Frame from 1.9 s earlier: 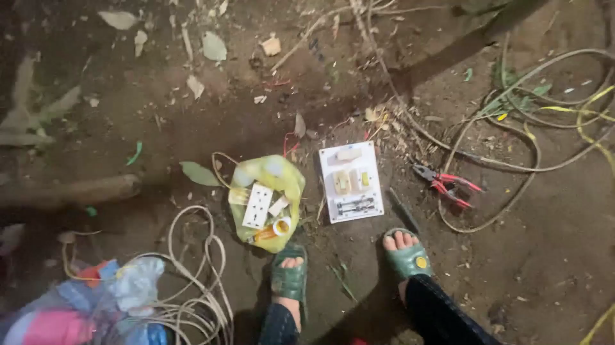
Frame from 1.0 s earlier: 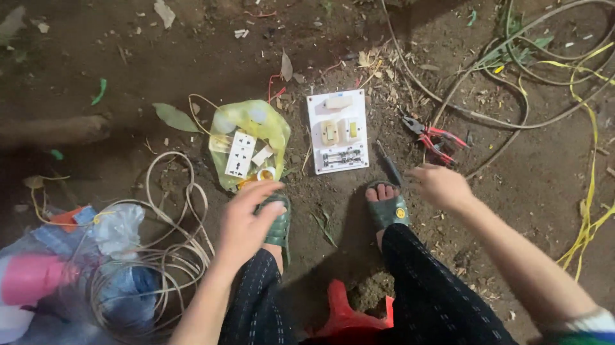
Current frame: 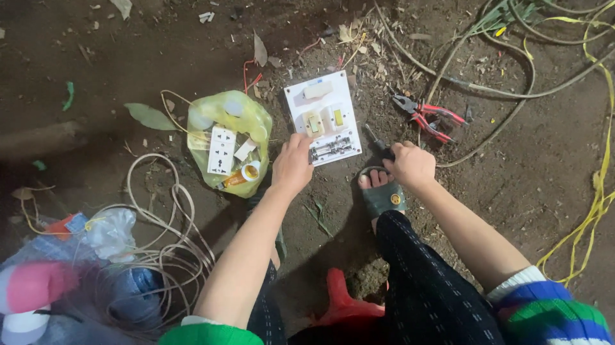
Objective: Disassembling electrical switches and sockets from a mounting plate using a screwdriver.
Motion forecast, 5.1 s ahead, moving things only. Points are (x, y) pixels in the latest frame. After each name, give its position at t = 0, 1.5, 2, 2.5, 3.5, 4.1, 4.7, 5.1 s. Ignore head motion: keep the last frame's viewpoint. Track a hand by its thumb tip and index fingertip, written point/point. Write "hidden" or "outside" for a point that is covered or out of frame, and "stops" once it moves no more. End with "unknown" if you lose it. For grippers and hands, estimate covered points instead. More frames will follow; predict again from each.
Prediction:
black-handled screwdriver: (381, 145) (297, 176) (289, 174) (285, 178) (283, 168) (288, 170) (275, 174) (271, 174)
left hand: (310, 166)/(310, 143) (287, 225)/(288, 216) (288, 225)/(288, 218) (288, 226)/(288, 216) (305, 190)/(311, 175) (334, 170)/(331, 164) (332, 168)/(327, 165) (329, 167)/(319, 170)
right hand: (385, 164)/(395, 158) (350, 181)/(352, 167) (343, 175)/(349, 165) (337, 176)/(345, 172) (327, 174)/(331, 168) (331, 172)/(337, 160) (331, 171)/(333, 167) (329, 175)/(330, 175)

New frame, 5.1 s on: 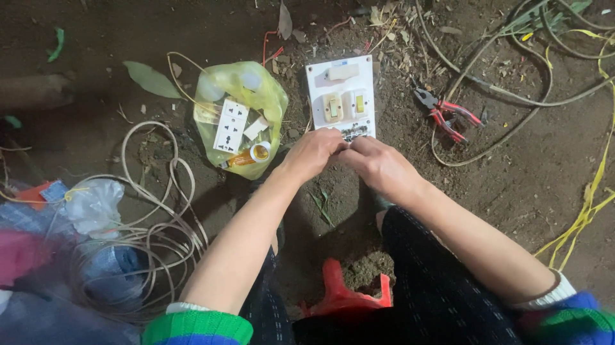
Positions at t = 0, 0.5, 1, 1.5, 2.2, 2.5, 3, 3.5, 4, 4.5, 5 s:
right hand: (347, 162)/(348, 162) (346, 163)/(348, 159) (347, 158)/(350, 160) (348, 159)/(352, 158) (348, 163)/(350, 163) (349, 159)/(354, 151) stops

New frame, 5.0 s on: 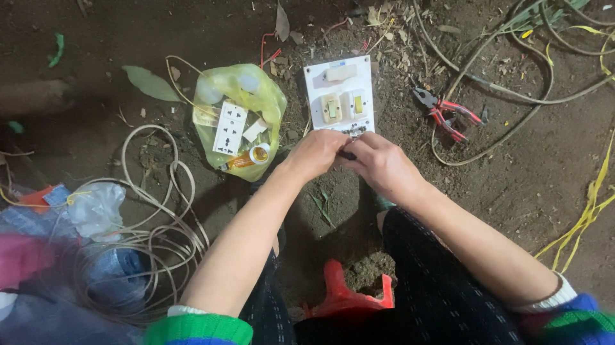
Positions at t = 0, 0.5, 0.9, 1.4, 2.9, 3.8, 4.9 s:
left hand: (347, 158)/(342, 155) (344, 159)/(340, 157) (343, 157)/(340, 159) (348, 157)/(342, 161) (345, 148)/(343, 158) (296, 220)/(297, 209) (324, 161)/(329, 131)
right hand: (344, 165)/(351, 154) (346, 165)/(354, 157) (346, 166)/(352, 163) (346, 162)/(348, 159) (350, 165)/(351, 156) (353, 163)/(360, 153) (355, 159)/(362, 151)

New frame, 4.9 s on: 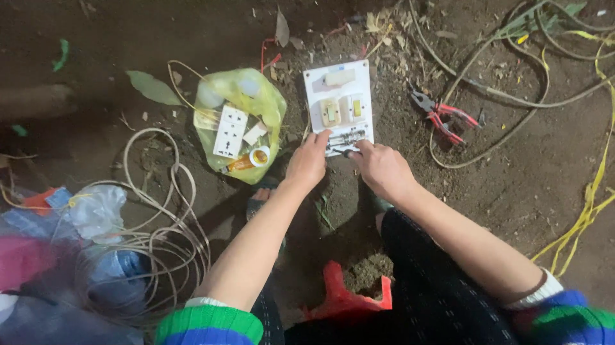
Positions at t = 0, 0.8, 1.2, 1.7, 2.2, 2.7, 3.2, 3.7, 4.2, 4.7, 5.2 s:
black-handled screwdriver: (350, 153) (355, 154) (349, 156) (352, 158) (367, 149) (386, 152) (359, 157) (356, 157) (346, 155) (356, 154) (349, 160)
left hand: (322, 162)/(328, 132) (327, 157)/(325, 131) (327, 157)/(324, 130) (327, 156)/(325, 129) (329, 156)/(325, 129) (327, 157)/(324, 130) (324, 156)/(324, 133) (321, 156)/(323, 133) (320, 149)/(326, 132) (347, 159)/(346, 156) (341, 149)/(343, 157)
right hand: (353, 160)/(360, 152) (351, 161)/(356, 151) (358, 170)/(358, 168) (356, 167)/(356, 158) (370, 161)/(368, 155) (389, 159)/(394, 150) (365, 166)/(367, 154) (362, 164)/(367, 155) (357, 166)/(354, 164) (346, 163)/(355, 148) (351, 167)/(348, 158)

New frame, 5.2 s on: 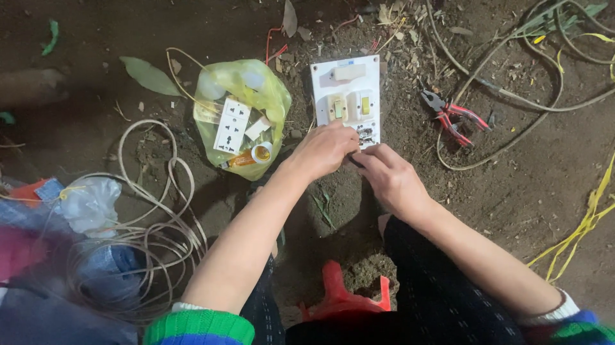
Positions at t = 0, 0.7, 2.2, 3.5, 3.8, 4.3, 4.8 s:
black-handled screwdriver: (357, 160) (364, 157) (369, 157) (357, 157) stops
left hand: (347, 148)/(348, 156) (355, 144)/(352, 155) (362, 150)/(361, 152) (354, 154)/(357, 154) (354, 150)/(358, 152) stops
right hand: (359, 168)/(356, 158) (359, 169)/(365, 158) (364, 167)/(370, 156) (355, 170)/(360, 162) (358, 166)/(359, 162) (359, 163)/(358, 160) (357, 166)/(359, 156)

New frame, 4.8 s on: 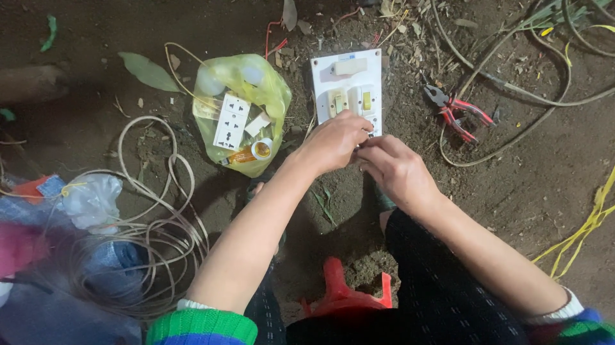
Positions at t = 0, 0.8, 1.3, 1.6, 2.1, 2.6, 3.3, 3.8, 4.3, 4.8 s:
black-handled screwdriver: (359, 149) (362, 155) (359, 153) (363, 151) (412, 132) (399, 130) (395, 129) (399, 130) (398, 131) (395, 127)
left hand: (355, 150)/(363, 147) (329, 152)/(332, 127) stops
right hand: (358, 164)/(359, 153) (358, 165)/(362, 150) (366, 164)/(365, 155) (375, 162)/(371, 154) (417, 140)/(416, 128) (409, 138)/(406, 126) (407, 138)/(402, 132) (402, 139)/(399, 124) (395, 137)/(396, 124) (405, 139)/(402, 136)

